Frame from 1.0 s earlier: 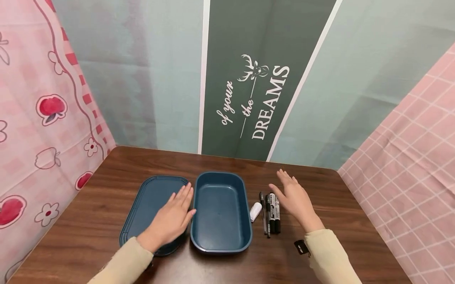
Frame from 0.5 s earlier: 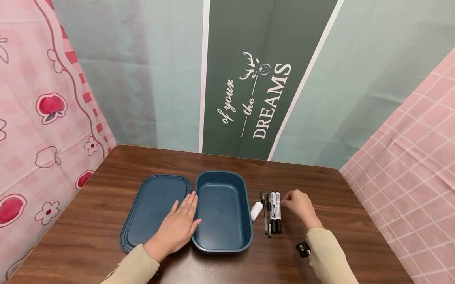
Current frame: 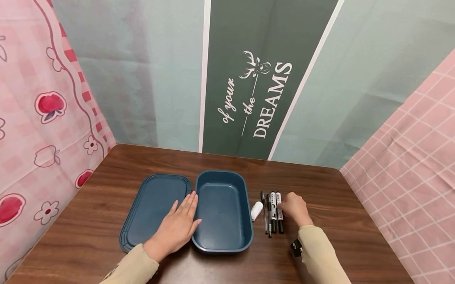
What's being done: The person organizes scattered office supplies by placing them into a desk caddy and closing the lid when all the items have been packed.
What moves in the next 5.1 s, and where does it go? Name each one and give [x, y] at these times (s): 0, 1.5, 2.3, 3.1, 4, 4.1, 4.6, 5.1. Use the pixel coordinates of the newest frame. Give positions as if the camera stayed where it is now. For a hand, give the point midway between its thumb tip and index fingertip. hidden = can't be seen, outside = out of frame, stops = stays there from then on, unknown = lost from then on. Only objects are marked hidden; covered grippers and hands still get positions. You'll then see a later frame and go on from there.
white marker with black cap: [279, 212] [289, 202] [288, 194] [270, 183] [234, 184] [230, 186] [210, 201] [203, 210]
right hand: [288, 211] [296, 200] [294, 190] [275, 179] [236, 180] [232, 182] [213, 199] [206, 208]

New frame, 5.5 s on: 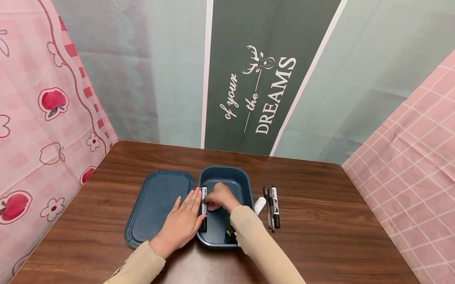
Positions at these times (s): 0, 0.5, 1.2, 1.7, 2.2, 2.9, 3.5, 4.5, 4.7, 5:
right hand: [209, 205] [211, 204] [245, 178] [277, 177] [288, 182] [286, 198] [286, 196] [282, 197] stops

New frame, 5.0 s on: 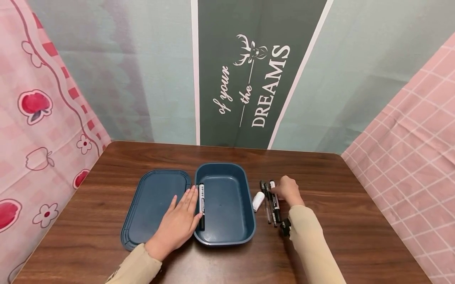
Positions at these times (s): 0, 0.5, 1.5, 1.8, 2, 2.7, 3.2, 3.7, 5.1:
white marker with black cap: [276, 202] [276, 202] [278, 202] [277, 201] [278, 201] [280, 200] [283, 197] [284, 195] [277, 181]
right hand: [281, 194] [281, 196] [281, 194] [283, 193] [284, 192] [288, 191] [293, 189] [295, 187] [284, 171]

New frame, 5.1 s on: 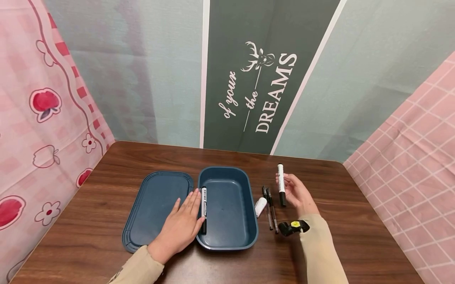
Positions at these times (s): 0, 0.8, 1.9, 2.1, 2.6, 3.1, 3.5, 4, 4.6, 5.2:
white marker with black cap: [282, 185] [255, 188] [214, 211] [214, 212] [212, 212] stops
right hand: [288, 176] [260, 178] [217, 202] [217, 203] [214, 203] [214, 203] [214, 203] [218, 199] [233, 178] [271, 174]

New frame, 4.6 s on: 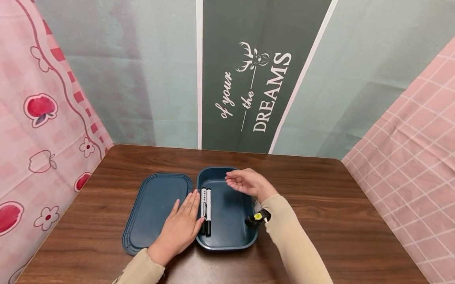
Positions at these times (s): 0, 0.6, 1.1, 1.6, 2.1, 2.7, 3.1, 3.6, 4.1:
right hand: [231, 177] [269, 173] [285, 174] [288, 182] [281, 193] [279, 201] stops

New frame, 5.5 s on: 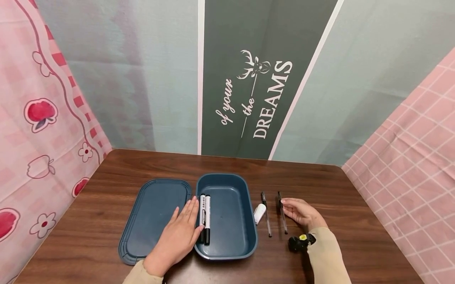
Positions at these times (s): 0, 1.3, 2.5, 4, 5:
clear pen with black cap: [282, 212] [286, 204] [273, 199] [244, 207] [224, 212]
right hand: [289, 204] [292, 196] [277, 188] [244, 196] [223, 201]

